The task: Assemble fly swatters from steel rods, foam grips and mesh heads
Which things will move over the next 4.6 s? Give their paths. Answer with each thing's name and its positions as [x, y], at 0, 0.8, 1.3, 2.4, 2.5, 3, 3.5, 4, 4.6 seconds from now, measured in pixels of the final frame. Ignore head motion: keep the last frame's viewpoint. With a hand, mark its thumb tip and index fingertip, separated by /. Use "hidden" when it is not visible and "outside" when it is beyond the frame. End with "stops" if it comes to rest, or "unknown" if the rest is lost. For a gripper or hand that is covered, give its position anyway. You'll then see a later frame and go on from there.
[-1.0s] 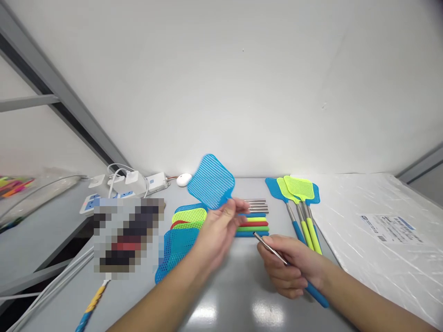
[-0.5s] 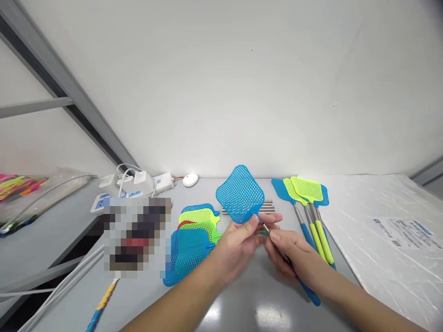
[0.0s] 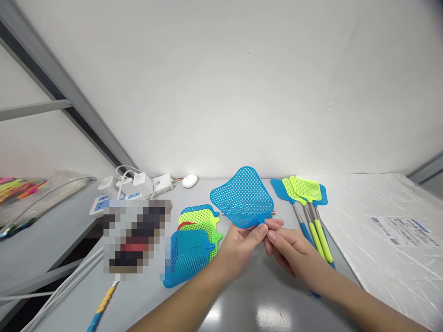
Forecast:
blue mesh swatter head: [243, 197] [244, 195] [227, 184] [227, 187] [228, 189] [237, 195] [235, 199] [239, 191] [234, 190]
telescopic steel rod with blue grip: [294, 265] [294, 263] [276, 242] [281, 247] [283, 247] [293, 256] [298, 263] [284, 258] [288, 259]
left hand: [266, 225]/[278, 228] [266, 219]/[273, 238] [254, 212]/[263, 214] [243, 203]/[259, 207] [245, 205]/[262, 211] [264, 220]/[271, 219] [263, 222]/[271, 220] [263, 221]/[269, 236] [257, 215]/[268, 217]
right hand: [267, 232]/[275, 258] [267, 226]/[270, 250] [264, 236]/[269, 250] [270, 228]/[268, 253] [271, 228]/[270, 252] [271, 228]/[266, 246] [271, 225]/[274, 245] [266, 230]/[265, 246] [267, 228]/[266, 250]

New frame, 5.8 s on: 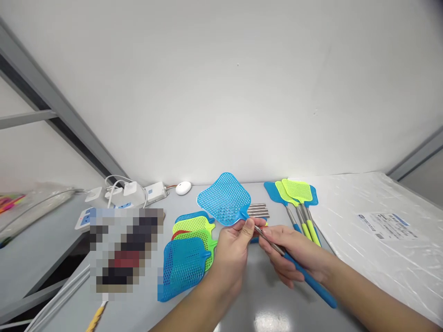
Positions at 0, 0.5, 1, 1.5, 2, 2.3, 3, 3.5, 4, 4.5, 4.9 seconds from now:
blue mesh swatter head: [225, 198] [228, 193] [235, 201] [236, 202] [224, 198] [223, 196] [225, 198] [230, 200] [219, 199] [204, 191] [210, 190]
telescopic steel rod with blue grip: [292, 264] [281, 252] [289, 261] [294, 263] [279, 248] [280, 249] [284, 256] [291, 266] [282, 243] [279, 236] [269, 228]
left hand: [254, 219]/[265, 222] [249, 216]/[262, 212] [251, 220]/[261, 213] [262, 226]/[271, 219] [250, 217]/[264, 218] [253, 220]/[263, 218] [256, 220]/[264, 219] [258, 223]/[268, 236] [250, 216]/[256, 213] [236, 208]/[246, 208] [225, 202]/[240, 203]
right hand: [263, 229]/[265, 251] [261, 231]/[259, 247] [261, 234]/[268, 251] [261, 234]/[263, 249] [257, 240]/[263, 252] [260, 235]/[256, 243] [263, 230]/[264, 251] [263, 228]/[267, 250] [263, 239]/[269, 248] [266, 233]/[262, 231] [267, 232]/[263, 236]

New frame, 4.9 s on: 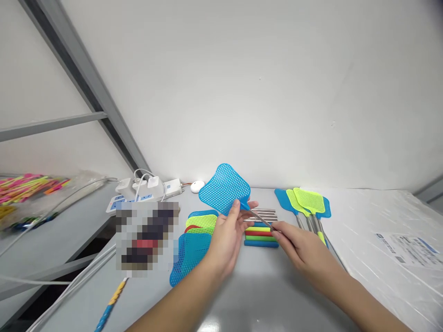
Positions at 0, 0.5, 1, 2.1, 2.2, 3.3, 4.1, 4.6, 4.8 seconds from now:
blue mesh swatter head: [225, 189] [230, 194] [215, 188] [134, 171] [140, 175] [63, 191] [76, 193] [59, 182] [54, 183]
telescopic steel rod with blue grip: [278, 231] [282, 237] [274, 233] [256, 213] [257, 211] [208, 211] [223, 218] [228, 213] [225, 208]
left hand: [239, 201]/[252, 204] [249, 208]/[259, 210] [247, 206]/[257, 215] [210, 186]/[226, 198] [214, 188]/[230, 199] [237, 204]/[235, 227] [249, 206]/[246, 232] [244, 204]/[244, 225] [236, 199]/[234, 221]
right hand: [276, 234]/[272, 239] [276, 236]/[280, 249] [272, 235]/[279, 249] [293, 227]/[297, 237] [297, 225]/[299, 234] [287, 223]/[291, 226] [280, 229]/[286, 232] [287, 225]/[297, 230] [296, 218]/[302, 224]

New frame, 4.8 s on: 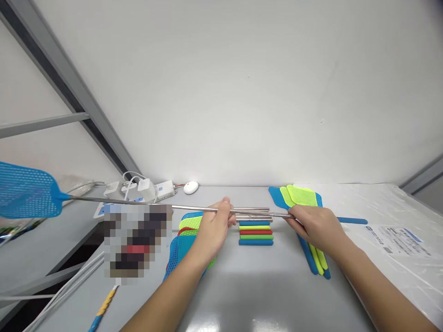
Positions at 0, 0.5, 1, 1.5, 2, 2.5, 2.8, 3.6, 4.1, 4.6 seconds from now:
blue mesh swatter head: [25, 192] [26, 194] [42, 196] [25, 207] [98, 207] [141, 205] [159, 205] [148, 207] [184, 212] [142, 204]
telescopic steel rod with blue grip: [218, 209] [195, 211] [193, 210] [219, 211] [271, 215] [298, 217] [305, 213] [301, 220] [309, 241] [279, 219]
left hand: [228, 200]/[226, 222] [219, 196]/[220, 221] [225, 198]/[224, 222] [203, 195]/[210, 218] [209, 199]/[211, 222] [218, 199]/[221, 219] [208, 196]/[210, 217] [172, 200]/[189, 189] [207, 206]/[224, 196] [163, 195]/[178, 181]
right hand: [289, 216]/[295, 222] [288, 217]/[296, 225] [288, 216]/[295, 222] [298, 207]/[310, 218] [296, 213]/[312, 221] [286, 221]/[303, 226] [294, 218]/[314, 221] [286, 222]/[301, 226] [268, 235]/[282, 241] [281, 223]/[292, 228]

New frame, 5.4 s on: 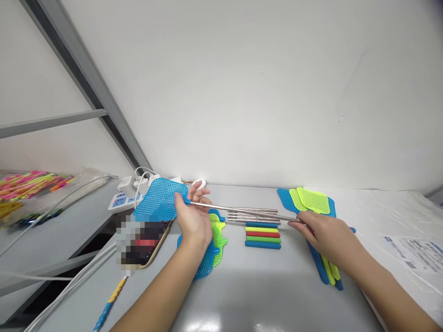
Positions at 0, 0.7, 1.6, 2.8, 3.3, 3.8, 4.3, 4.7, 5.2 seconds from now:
blue mesh swatter head: [161, 201] [187, 210] [203, 198] [306, 184] [301, 189] [299, 197] stops
telescopic steel rod with blue grip: [271, 217] [272, 232] [260, 255] [340, 242] [322, 236] [323, 243] [324, 257] stops
left hand: [179, 193]/[200, 184] [210, 204]/[223, 190] [217, 203]/[239, 194] [280, 248]/[291, 245] [274, 241]/[281, 257] [286, 256]/[294, 254] [353, 295]/[330, 236] [340, 294]/[327, 242] [263, 258]/[259, 250]
right hand: [293, 224]/[305, 232] [279, 239]/[288, 245] [266, 248]/[279, 280] [327, 219]/[333, 234] [314, 223]/[317, 235] [323, 225]/[332, 236] [325, 233]/[335, 242] [325, 229]/[336, 243] [270, 230]/[277, 237]

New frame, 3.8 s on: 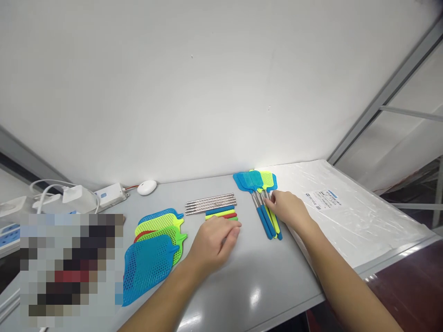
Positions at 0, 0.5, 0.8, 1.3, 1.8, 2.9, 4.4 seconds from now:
steel rod: [210, 197] [210, 197] [210, 197] [210, 197] [209, 202] [262, 206] [239, 210]
blue foam grip: [221, 230] [221, 230] [221, 230] [221, 230] [220, 236] [221, 241] [227, 236]
left hand: [236, 232]/[243, 229] [286, 243]/[270, 206] [277, 246]/[267, 211] [219, 242]/[216, 236] [214, 241]/[210, 239] [228, 235]/[229, 236] [236, 232]/[236, 241]
right hand: [266, 198]/[274, 205] [268, 204]/[276, 209] [267, 201]/[276, 209] [224, 215]/[232, 219] [200, 202]/[204, 204] [261, 189]/[262, 201] [237, 198]/[234, 201]

